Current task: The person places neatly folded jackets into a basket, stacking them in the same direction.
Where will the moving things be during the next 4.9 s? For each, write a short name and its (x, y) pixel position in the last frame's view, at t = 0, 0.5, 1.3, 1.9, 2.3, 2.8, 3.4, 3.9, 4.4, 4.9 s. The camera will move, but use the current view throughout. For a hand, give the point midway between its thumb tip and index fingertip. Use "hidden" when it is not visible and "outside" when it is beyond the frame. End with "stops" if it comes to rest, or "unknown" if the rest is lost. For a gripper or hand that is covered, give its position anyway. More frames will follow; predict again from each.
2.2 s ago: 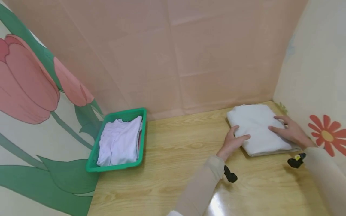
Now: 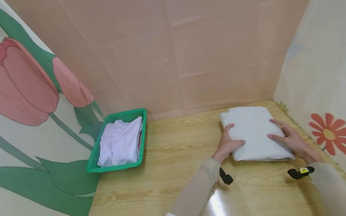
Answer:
folded white jacket: (254, 133) (249, 131) (229, 129) (212, 129) (201, 129) (185, 127) (166, 126) (148, 126) (133, 126) (121, 129)
left hand: (246, 133) (241, 130) (219, 127) (199, 126) (186, 127) (170, 125) (150, 123) (134, 124) (120, 125) (110, 127)
right hand: (276, 126) (270, 123) (251, 123) (234, 123) (223, 123) (207, 120) (189, 117) (172, 118) (157, 118) (145, 121)

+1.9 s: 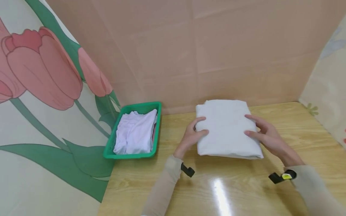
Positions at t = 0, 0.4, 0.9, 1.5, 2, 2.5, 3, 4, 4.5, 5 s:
folded white jacket: (227, 128) (215, 127) (199, 124) (180, 121) (163, 120) (148, 119) (136, 121) (134, 126) stops
left hand: (214, 124) (201, 124) (184, 121) (166, 117) (150, 117) (136, 117) (127, 118) (124, 123) (124, 124) (124, 127)
right hand: (252, 124) (240, 123) (223, 118) (205, 114) (187, 114) (172, 113) (161, 115) (155, 121) (157, 122) (155, 130)

